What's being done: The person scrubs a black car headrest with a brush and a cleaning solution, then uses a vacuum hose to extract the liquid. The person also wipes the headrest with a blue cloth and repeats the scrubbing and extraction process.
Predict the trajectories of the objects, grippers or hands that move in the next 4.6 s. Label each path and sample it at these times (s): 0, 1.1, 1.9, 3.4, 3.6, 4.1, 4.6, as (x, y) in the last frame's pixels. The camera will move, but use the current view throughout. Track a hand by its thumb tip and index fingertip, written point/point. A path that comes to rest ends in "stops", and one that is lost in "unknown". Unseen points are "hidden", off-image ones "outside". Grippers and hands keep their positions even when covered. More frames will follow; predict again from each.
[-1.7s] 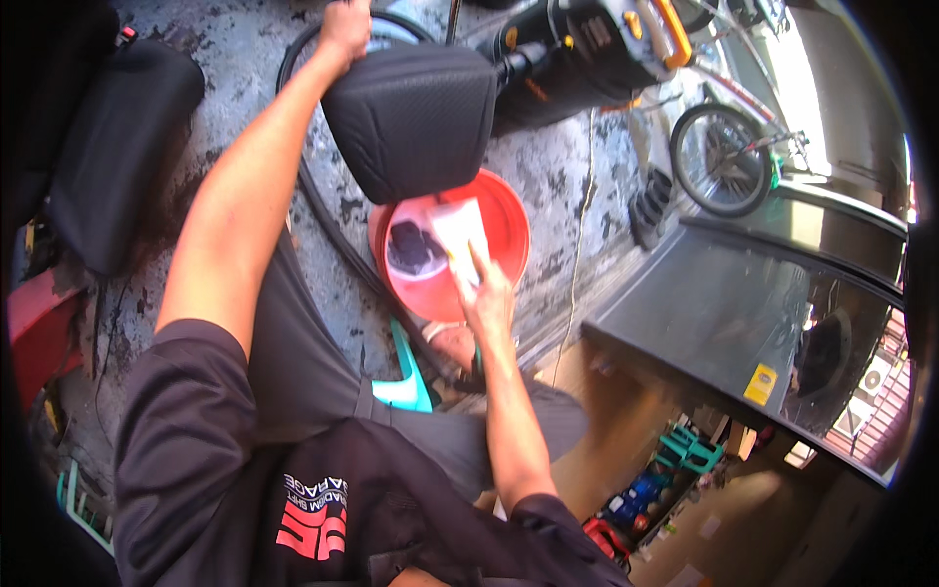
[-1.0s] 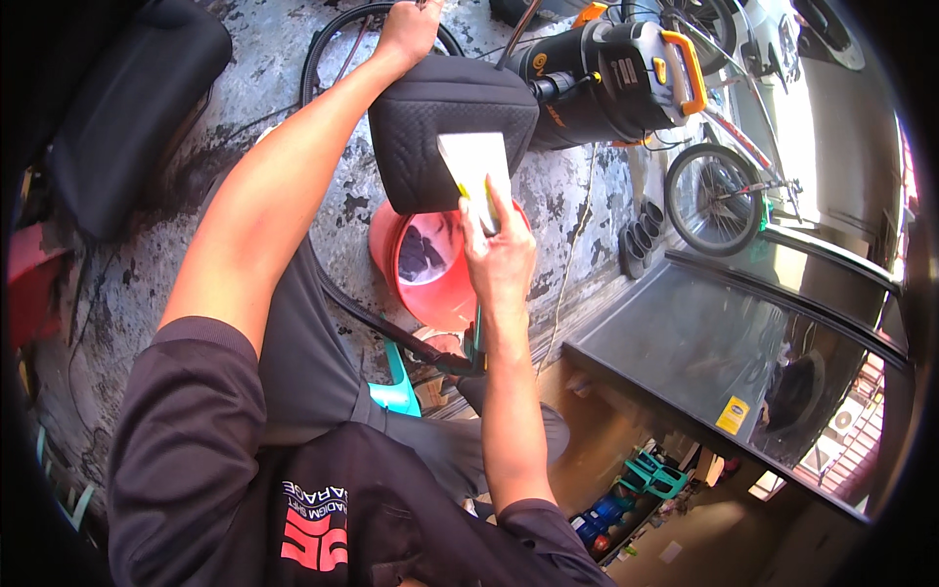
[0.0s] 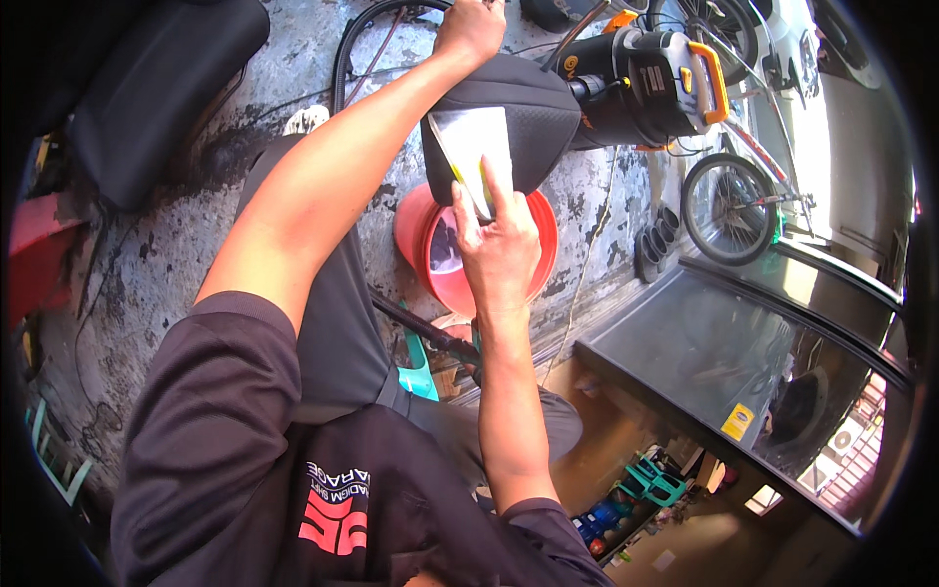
black car headrest: (506, 110) (491, 122) (460, 32) outside outside outside outside
vacuum hose with clear nozzle: (475, 150) (467, 217) (534, 109) (501, 126) stops
gray bucket: (555, 12) (555, 12) (555, 12) (555, 12) outside outside outside
left hand: (499, 2)/(492, 12) outside/(462, 27) outside outside outside outside outside
right hand: (460, 196)/(492, 162) (454, 254)/(479, 225) (526, 133)/(556, 116) outside outside (578, 1)/outside outside

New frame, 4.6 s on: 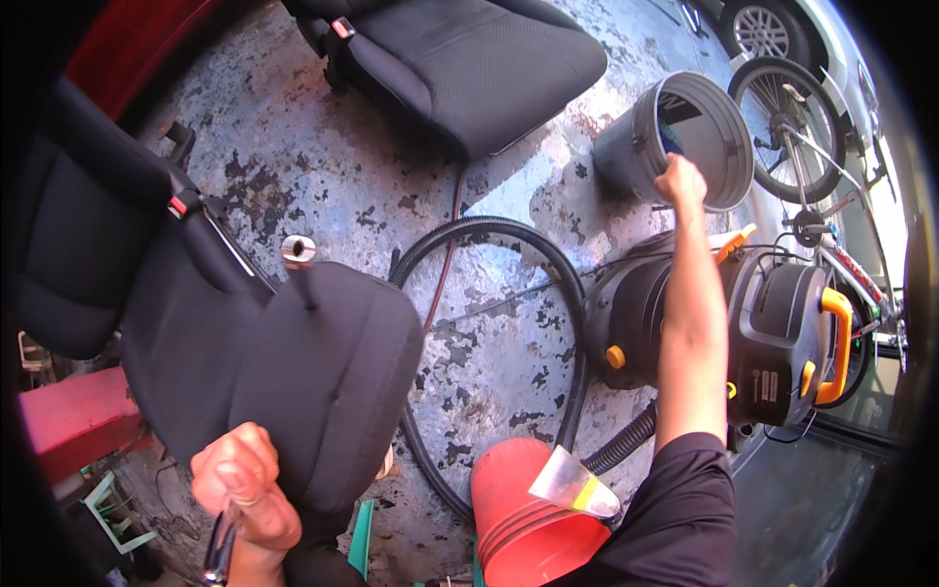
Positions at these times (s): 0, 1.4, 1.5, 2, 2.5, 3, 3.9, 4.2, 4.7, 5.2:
black car headrest: (326, 384) (326, 423) (324, 412) (301, 445) (296, 453) (337, 527) (334, 533) (330, 575) outside outside
gray bucket: (675, 142) (565, 324) (559, 341) (557, 358) stops
blue cloth: (671, 144) (671, 144) (671, 144) (671, 144) (504, 353) (555, 359) (545, 383) (536, 365) (660, 506) (548, 536)
left hand: (219, 468)/(254, 488) (264, 370)/(277, 377) (263, 363)/(276, 366) (214, 427)/(236, 460) (204, 470)/(231, 494) (286, 514)/(288, 508) (295, 525)/(299, 516) (279, 566)/(284, 544) outside (560, 586)/(543, 571)
right hand: (667, 176)/(665, 165) (514, 380)/(512, 375) (506, 396)/(504, 391) (513, 364)/(522, 353) (493, 344)/(511, 319) (571, 363)/(572, 345) (516, 374)/(509, 362) (534, 340)/(534, 348) (713, 577)/(696, 569) (540, 578)/(571, 563)

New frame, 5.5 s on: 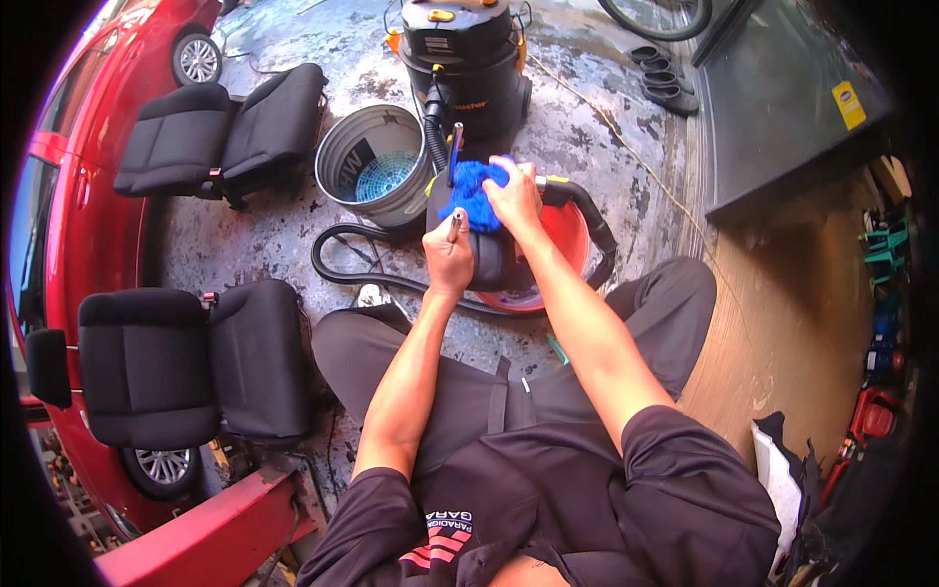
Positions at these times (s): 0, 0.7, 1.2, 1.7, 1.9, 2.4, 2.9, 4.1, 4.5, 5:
black car headrest: (481, 247) (437, 258) (456, 232) (461, 256) (488, 277) (462, 255) (465, 252) (453, 268) (456, 275) (438, 279)
blue cloth: (474, 194) (458, 218) (461, 272) (524, 230) (459, 220) (596, 266) (553, 225) (504, 266) (466, 235) (467, 237)
left hand: (454, 209)/(455, 234) (362, 248)/(381, 284) (355, 251)/(383, 281) (449, 243)/(446, 287) (455, 232)/(455, 275) (348, 204)/(374, 244) (357, 203)/(385, 238) (428, 238)/(404, 197) (441, 204)/(435, 185) (447, 201)/(414, 180)
right hand: (481, 186)/(491, 167) (463, 210)/(474, 203) (453, 267)/(457, 248) (506, 203)/(511, 192) (444, 231)/(454, 204) (548, 248)/(551, 229) (518, 221)/(524, 212) (464, 277)/(472, 237) (469, 201)/(473, 168) (464, 193)/(462, 167)

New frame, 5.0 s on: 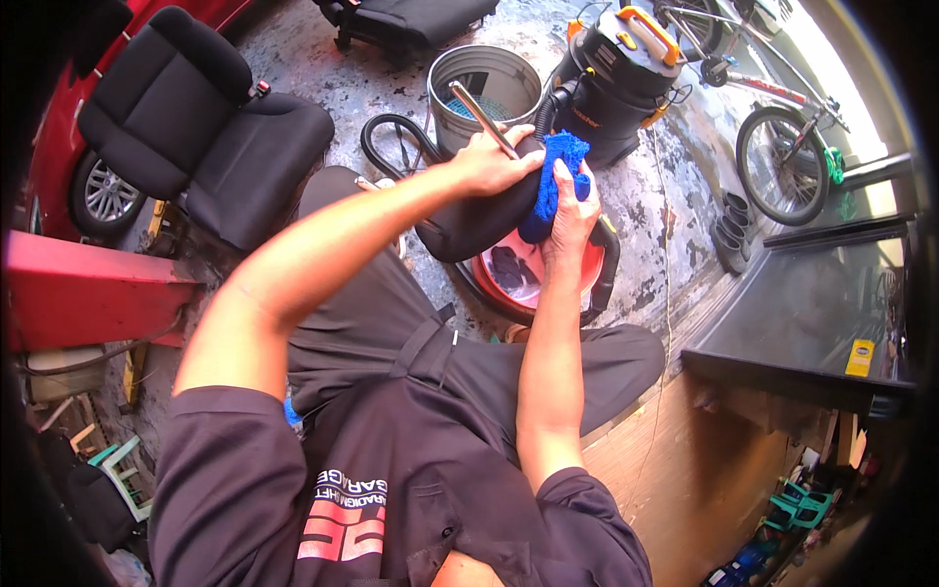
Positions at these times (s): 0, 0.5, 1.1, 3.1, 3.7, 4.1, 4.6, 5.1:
black car headrest: (477, 210) (491, 222) (531, 210) (438, 194) (424, 186) (452, 175) (452, 183) (460, 189)
blue cloth: (558, 176) (563, 171) (535, 230) (466, 201) (458, 199) (509, 233) (515, 196) (486, 252)
left hand: (537, 160)/(524, 129) (572, 164)/(563, 138) (601, 153)/(576, 165) (421, 116)/(438, 121) (419, 118)/(426, 120) (396, 117)/(415, 117) (403, 136)/(403, 136) (402, 137)/(415, 137)
right hand: (557, 164)/(567, 150) (557, 176)/(585, 160) (521, 238)/(533, 214) (488, 175)/(495, 169) (479, 181)/(487, 177) (535, 209)/(538, 210) (525, 186)/(541, 196) (525, 233)/(507, 236)

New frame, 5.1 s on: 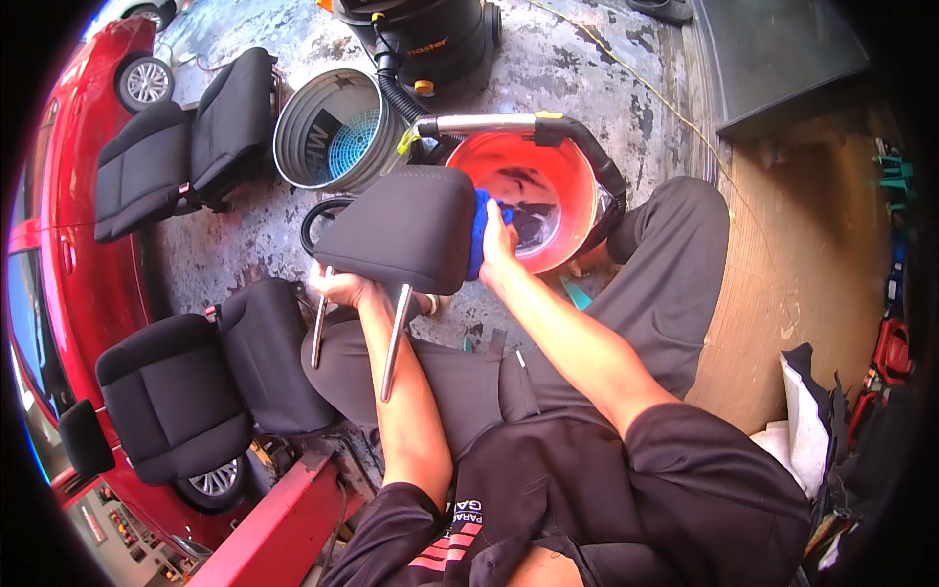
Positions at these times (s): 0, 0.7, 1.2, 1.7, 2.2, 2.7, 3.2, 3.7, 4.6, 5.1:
black car headrest: (403, 229) (419, 276) (442, 277) (422, 275) (410, 276) (413, 261) (406, 271) (367, 263) (410, 218) (418, 223)
vacuum hose with clear nozzle: (409, 138) (409, 138) (409, 138) (409, 138) (409, 138) (409, 138) (409, 138) (409, 138) (382, 164) (381, 163)
blue cloth: (483, 230) (485, 182) (445, 202) (388, 107) (350, 145) stops
left hand: (318, 254)/(326, 238) (309, 267)/(325, 247) (350, 233)/(375, 222) (343, 231)/(357, 219) (372, 222)/(369, 219) (380, 215)/(379, 210) (364, 224)/(366, 217) (321, 198)/(341, 186) (356, 98)/(389, 94) (387, 99)/(412, 97)
right hand: (490, 198)/(481, 211) (442, 154)/(434, 167) (415, 185)/(422, 180) (342, 101)/(347, 92) outside outside outside (447, 124)/(434, 87) (477, 145)/(434, 101) (446, 153)/(425, 108)

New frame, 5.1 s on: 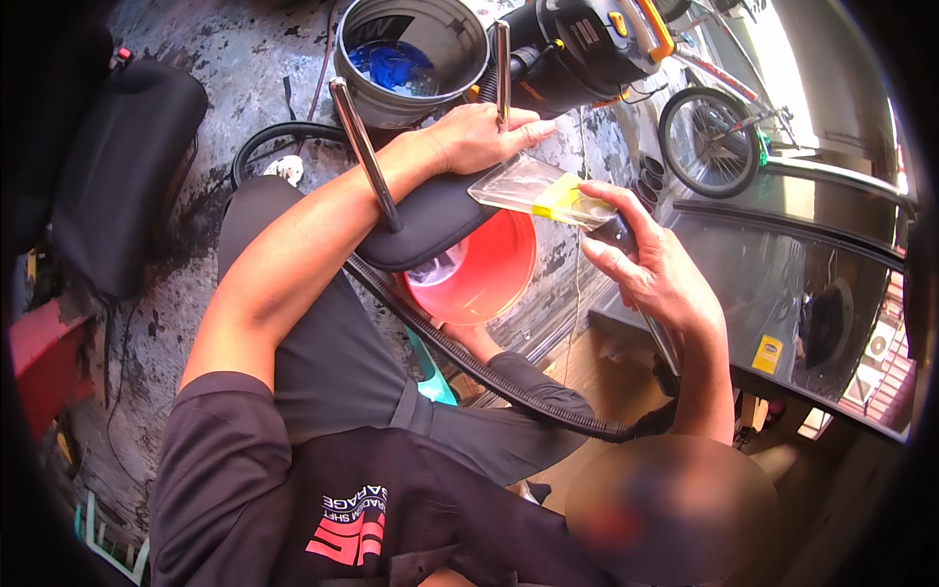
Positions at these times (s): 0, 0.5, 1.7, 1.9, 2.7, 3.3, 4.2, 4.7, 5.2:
black car headrest: (425, 213) (416, 187) (385, 177) (377, 167) (415, 159) (435, 221) (410, 177) (386, 171) (375, 163)
vacuum hose with clear nozzle: (540, 192) (529, 162) (484, 176) (480, 194) (535, 225) (494, 198) (463, 177) (450, 160) (471, 223)
left hand: (546, 131)/(534, 136) (505, 114)/(501, 128) (408, 78)/(430, 96) (400, 73)/(423, 94) (465, 80)/(471, 95) (538, 143)/(519, 140) (491, 90)/(493, 103) (427, 67)/(437, 86) (387, 67)/(407, 77)
right hand: (581, 247)/(584, 193) (558, 223)/(566, 170) (503, 227)/(509, 178) (502, 245)/(505, 200) (550, 288)/(562, 244) (560, 279)/(577, 202) (517, 254)/(529, 186) (486, 231)/(496, 179) (500, 276)/(503, 234)

